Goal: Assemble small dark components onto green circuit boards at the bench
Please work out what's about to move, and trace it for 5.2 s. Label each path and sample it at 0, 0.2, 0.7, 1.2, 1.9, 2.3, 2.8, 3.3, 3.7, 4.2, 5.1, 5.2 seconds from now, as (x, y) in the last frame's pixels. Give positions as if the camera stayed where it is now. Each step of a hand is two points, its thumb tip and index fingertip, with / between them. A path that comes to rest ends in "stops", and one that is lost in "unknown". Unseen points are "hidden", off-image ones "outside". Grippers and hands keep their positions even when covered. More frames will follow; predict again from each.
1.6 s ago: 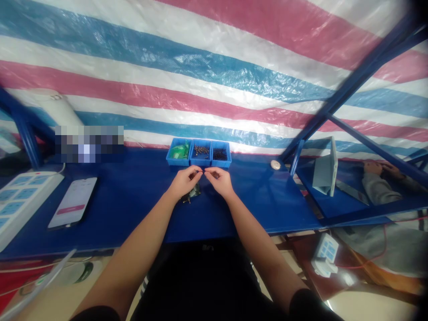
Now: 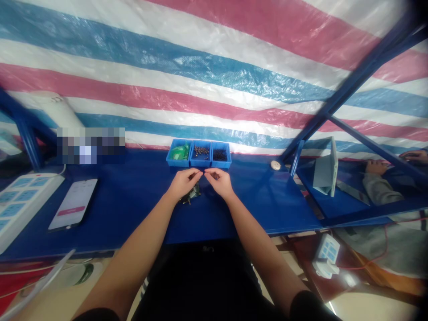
small dark component: (203, 172) (204, 172) (204, 172) (203, 172) (204, 171) (204, 172) (204, 173) (200, 178) (202, 181) (218, 162) hidden hidden
left hand: (202, 175)/(201, 177) (202, 175)/(202, 173) (202, 176)/(202, 174) (201, 175)/(201, 177) (201, 175)/(202, 173) (203, 176)/(204, 173) (203, 176)/(204, 175) (193, 168)/(194, 167) (199, 172)/(199, 171) stops
right hand: (207, 174)/(205, 172) (207, 174)/(206, 171) (207, 175)/(205, 172) (207, 175)/(205, 171) (207, 174)/(205, 171) (207, 174)/(206, 172) (207, 172)/(206, 173) (205, 182)/(201, 178) (204, 182)/(201, 183) (220, 168)/(216, 165) (200, 183)/(197, 180) (198, 182)/(197, 181)

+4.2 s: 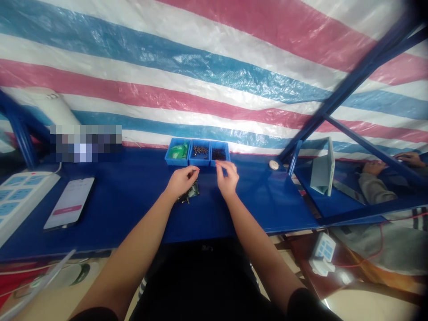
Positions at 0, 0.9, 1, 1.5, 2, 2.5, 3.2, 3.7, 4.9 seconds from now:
small dark component: hidden (198, 179) (197, 179) (204, 170) stops
right hand: (219, 167)/(215, 164) (198, 182)/(196, 179) (197, 181)/(195, 180) (207, 172)/(205, 171) (205, 173)/(203, 171) (203, 175)/(204, 173) stops

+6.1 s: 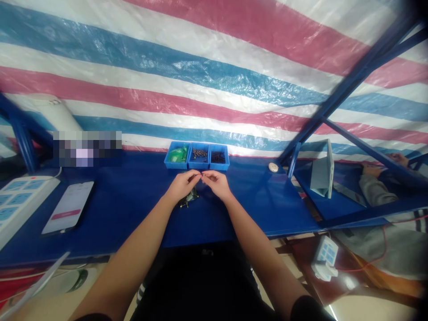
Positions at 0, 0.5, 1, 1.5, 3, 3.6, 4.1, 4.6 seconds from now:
small green circuit board: (190, 196) (190, 196) (190, 196) (190, 196) (190, 196) (190, 196) (192, 190) (199, 181)
left hand: (200, 177)/(201, 177) (200, 177)/(199, 180) (200, 178)/(201, 180) (200, 178)/(201, 175) (200, 177)/(201, 177) (193, 172)/(195, 172) stops
right hand: (203, 179)/(202, 174) (202, 179)/(202, 174) (202, 179)/(202, 173) (204, 177)/(203, 173) (203, 178)/(202, 175) (200, 182)/(198, 179) (195, 196)/(192, 183) (206, 177)/(203, 170)

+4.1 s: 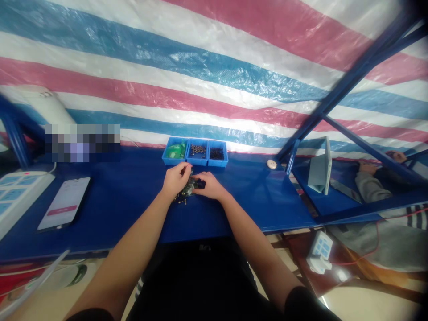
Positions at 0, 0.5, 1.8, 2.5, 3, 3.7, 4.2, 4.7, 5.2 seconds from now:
small green circuit board: (190, 186) (197, 177) (200, 166) (199, 167) (198, 168) (199, 168) (200, 168) (200, 169) (201, 172)
left hand: (190, 167)/(192, 168) (191, 167)/(193, 165) (196, 170)/(194, 165) (193, 169)/(194, 168) (191, 168)/(193, 167) (195, 170)/(192, 163) (194, 170)/(194, 169) (195, 171)/(195, 168) (198, 172)/(197, 171)
right hand: (193, 192)/(190, 179) (204, 173)/(201, 166) (207, 168)/(210, 166) (206, 169)/(206, 168) (209, 167)/(206, 167) (207, 169)/(208, 163) (207, 168)/(206, 167) (205, 170)/(207, 165) (207, 168)/(208, 161)

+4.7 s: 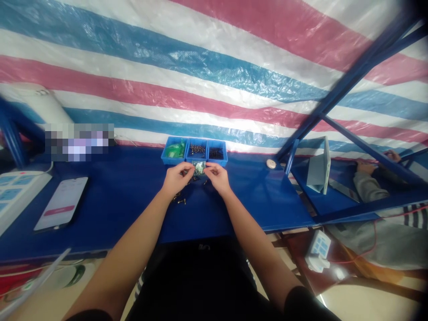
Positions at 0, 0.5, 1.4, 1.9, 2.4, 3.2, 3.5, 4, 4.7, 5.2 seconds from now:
small green circuit board: (199, 169) (200, 172) (198, 167) (199, 167) (199, 167) (198, 169) (198, 172) (177, 151) stops
left hand: (194, 170)/(194, 168) (196, 172)/(196, 170) (192, 169)/(195, 166) (196, 171)/(192, 169) (195, 170)/(194, 167) (194, 170)/(194, 168) (192, 169)/(194, 168) (175, 158)/(171, 151) (172, 159)/(171, 149) (178, 160)/(177, 153)

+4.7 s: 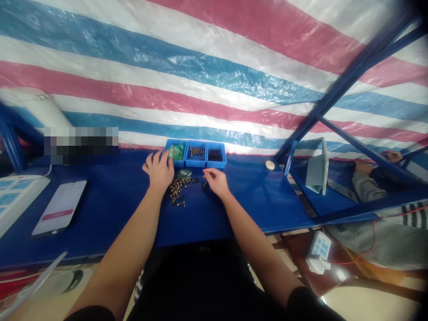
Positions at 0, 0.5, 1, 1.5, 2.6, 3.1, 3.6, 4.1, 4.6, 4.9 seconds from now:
left hand: (172, 161)/(170, 152) (177, 163)/(176, 155) (178, 162)/(178, 157) (178, 163)/(176, 154) (197, 177)/(199, 177) stops
right hand: (207, 173)/(203, 172) (205, 174)/(201, 173) (204, 175)/(200, 174) (199, 181)/(199, 176) (202, 176)/(201, 176) stops

